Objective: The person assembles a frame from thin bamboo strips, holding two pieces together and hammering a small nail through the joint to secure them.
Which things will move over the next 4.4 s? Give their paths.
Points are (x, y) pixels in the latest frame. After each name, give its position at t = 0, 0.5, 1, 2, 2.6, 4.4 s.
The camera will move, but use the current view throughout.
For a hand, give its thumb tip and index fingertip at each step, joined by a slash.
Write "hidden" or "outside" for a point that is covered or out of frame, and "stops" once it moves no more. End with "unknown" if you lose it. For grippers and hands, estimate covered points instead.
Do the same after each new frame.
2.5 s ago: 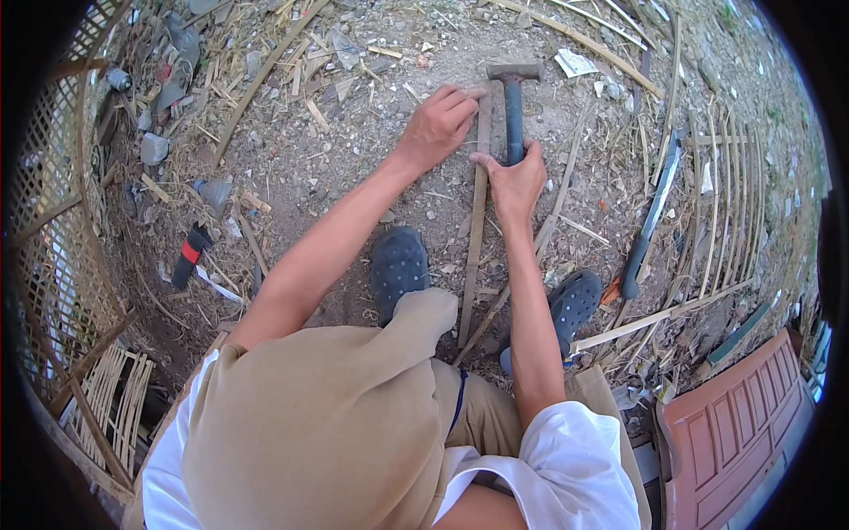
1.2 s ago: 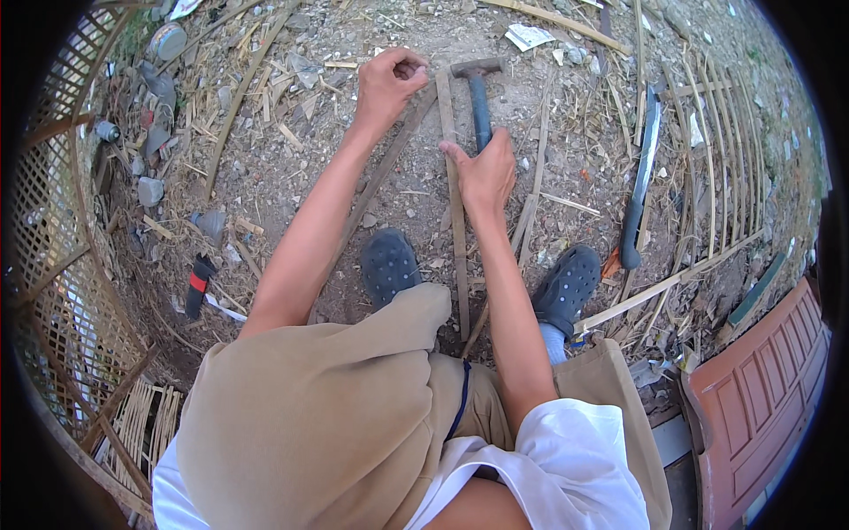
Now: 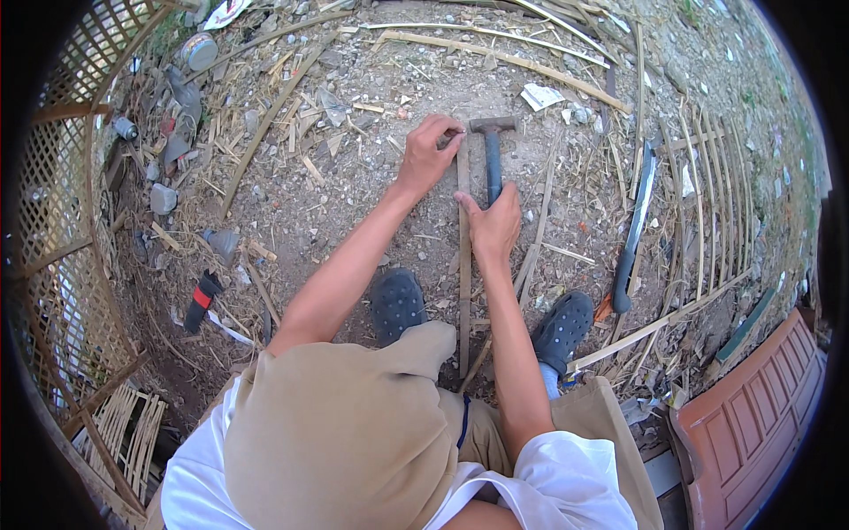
hammer with dark blue handle: (494, 158) (494, 158) (493, 162) (518, 159) (502, 151) (490, 168)
right hand: (458, 198)/(500, 192) (459, 197)/(500, 192) (478, 191)/(499, 197) (501, 192)/(517, 192) (504, 185)/(514, 190) (463, 201)/(489, 203)

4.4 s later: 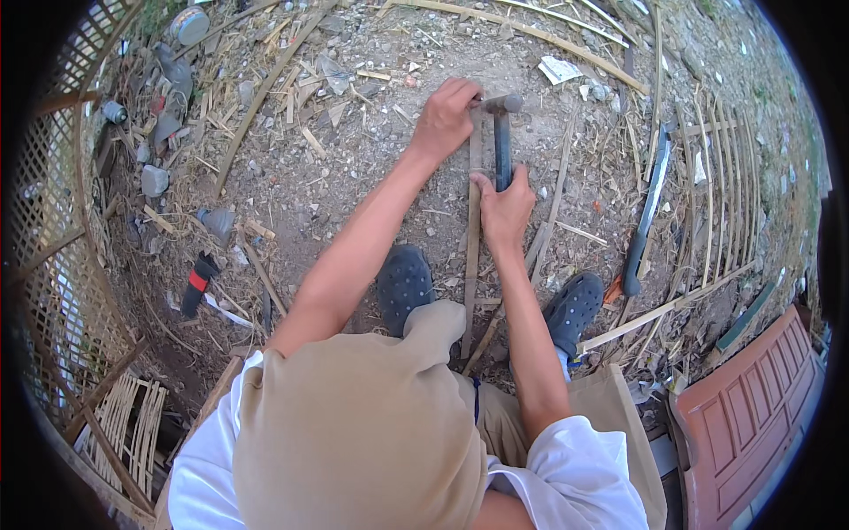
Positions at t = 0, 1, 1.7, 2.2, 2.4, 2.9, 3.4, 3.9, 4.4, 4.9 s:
left hand: (467, 102)/(478, 92) (470, 102)/(475, 94) (469, 103)/(472, 93) (475, 109)/(474, 93) (478, 114)/(475, 96) stops
right hand: (474, 173)/(501, 177) (502, 166)/(512, 172) (499, 172)/(512, 175) (504, 174)/(514, 178) (509, 173)/(518, 174) (507, 173)/(513, 172) (508, 168)/(515, 167) (503, 174)/(513, 168) (507, 175)/(519, 168) (510, 170)/(518, 172)

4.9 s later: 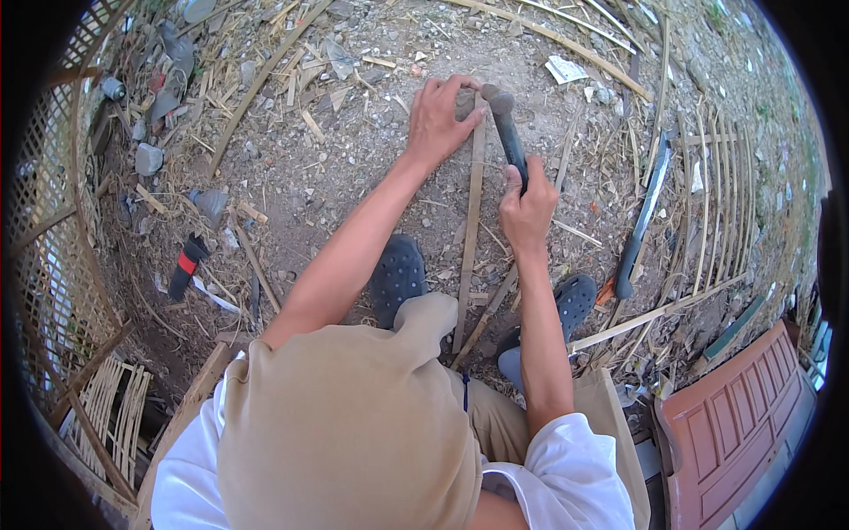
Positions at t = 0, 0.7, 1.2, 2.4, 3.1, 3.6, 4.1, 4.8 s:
hammer with dark blue handle: (508, 135) (509, 141) (509, 140) (489, 138) (490, 140) (493, 136) (505, 126) (654, 234)
thin dark brown bamboo strip: hidden hidden hidden (393, 196) (398, 194) (391, 197) (392, 192) (413, 174)
left hand: (480, 114)/(473, 85) (483, 112)/(477, 87) (481, 101)/(481, 92) (458, 92)/(472, 89) (454, 97)/(477, 91) (453, 90)/(467, 85) (472, 92)/(477, 87) (475, 90)/(481, 90)
right hand: (510, 165)/(518, 167) (512, 168)/(521, 172) (469, 164)/(502, 171) (459, 169)/(488, 172) (458, 170)/(484, 174) (459, 165)/(487, 172) (466, 165)/(508, 162) (659, 282)/(677, 281)

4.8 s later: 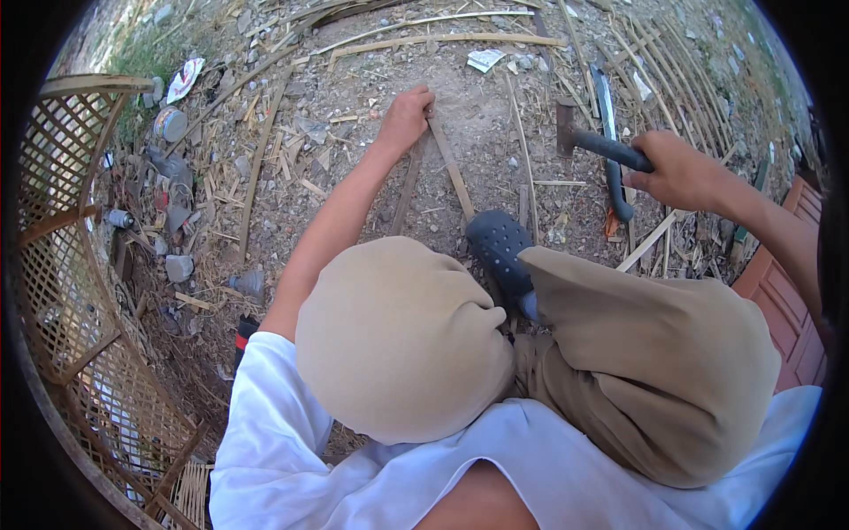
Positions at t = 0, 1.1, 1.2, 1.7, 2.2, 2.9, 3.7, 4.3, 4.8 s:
hammer with dark blue handle: (604, 146) (493, 156) (487, 152) (458, 129) (470, 117) (472, 121) (473, 121) (466, 140) (452, 141)
thin light brown bamboo strip: (467, 209) (457, 201) (451, 202) (459, 205) hidden hidden hidden hidden hidden
thin dark brown bamboo strip: (405, 199) (405, 171) (397, 177) hidden hidden (405, 181) hidden hidden hidden
left hand: (421, 111)/(425, 109) (410, 124)/(416, 119) (408, 125)/(414, 120) (425, 127)/(420, 121) (430, 124)/(425, 124) (427, 125)/(426, 124) (429, 127)/(427, 126) (431, 145)/(426, 127) (426, 144)/(424, 128)
right hand: (628, 180)/(646, 172) (494, 177)/(503, 183) (489, 174)/(499, 182) (454, 162)/(473, 158) (480, 143)/(492, 143) (487, 138)/(489, 128) (488, 137)/(487, 130) (481, 156)/(480, 142) (471, 155)/(474, 145)

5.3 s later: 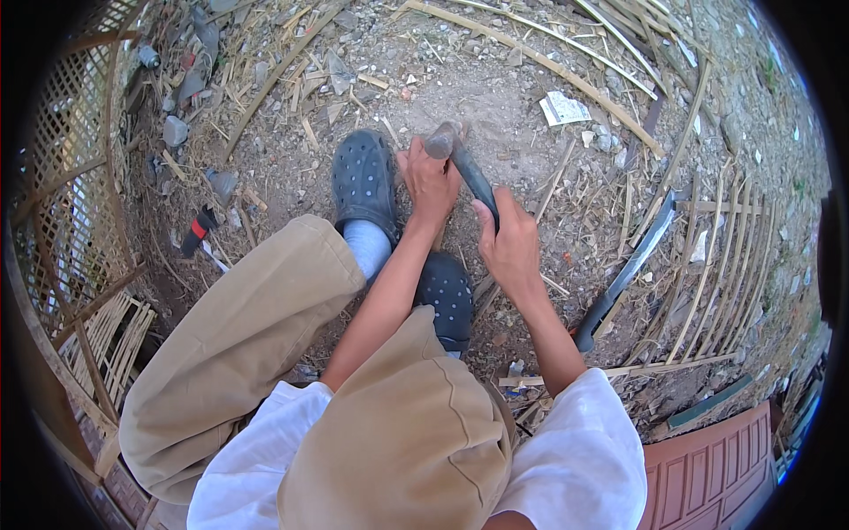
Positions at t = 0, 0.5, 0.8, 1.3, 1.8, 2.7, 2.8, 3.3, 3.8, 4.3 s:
hammer with dark blue handle: (470, 172) (472, 170) (529, 160) (540, 164) (540, 160) (529, 167) (525, 171) (490, 170) (489, 170) (492, 179)
thin light brown bamboo strip: hidden hidden (439, 240) (439, 236) (440, 233) (443, 224) (444, 222) (441, 229) stops
thin dark brown bamboo strip: hidden hidden hidden (402, 174) (380, 189) (365, 204) (369, 201) (351, 221) (360, 211) (360, 210)
left hand: (455, 147)/(456, 131) (453, 151)/(457, 140) (456, 141)/(449, 130) (467, 128)/(455, 130) (466, 125)/(457, 126) (471, 129)/(469, 128) (475, 126)/(472, 127) (462, 126)/(458, 117) (466, 125)/(468, 113) (464, 122)/(466, 113)
right hand: (477, 200)/(492, 194) (478, 200)/(495, 201) (522, 186)/(525, 198) (528, 187)/(530, 196) (526, 183)/(531, 198) (520, 191)/(528, 197) (512, 196)/(519, 202) (456, 205)/(489, 205) (458, 202)/(488, 206) (479, 202)/(487, 210)

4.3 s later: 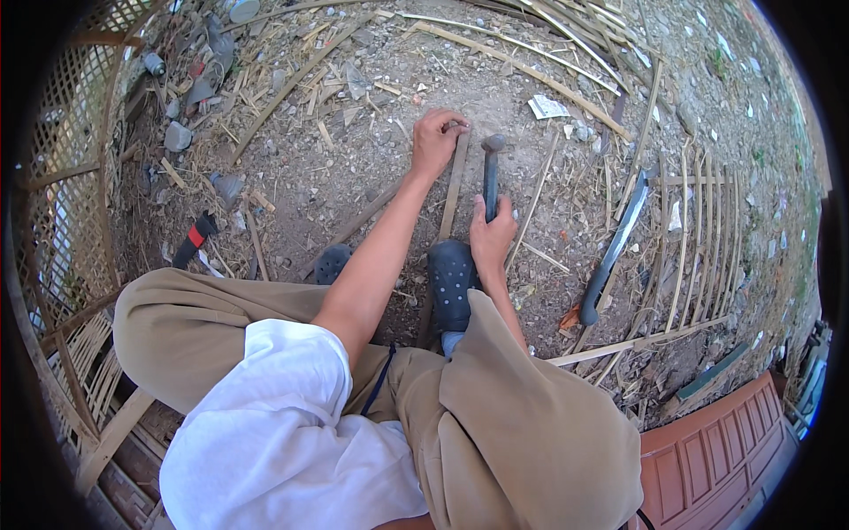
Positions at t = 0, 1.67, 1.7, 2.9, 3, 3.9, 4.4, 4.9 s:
hammer with dark blue handle: (491, 176) (485, 153) (485, 153) (503, 156) (501, 154) (492, 163) (490, 162) (484, 160)
left hand: (463, 129)/(465, 122) (470, 141)/(464, 110) (471, 141)/(465, 110) (468, 143)/(470, 114) (469, 143)/(471, 117) (469, 147)/(468, 121) (470, 144)/(469, 121) (469, 140)/(466, 123)
right hand: (481, 197)/(487, 205) (491, 179)/(496, 185) (491, 180)/(497, 187) (493, 180)/(505, 188) (479, 179)/(502, 188) (450, 193)/(485, 195) stops

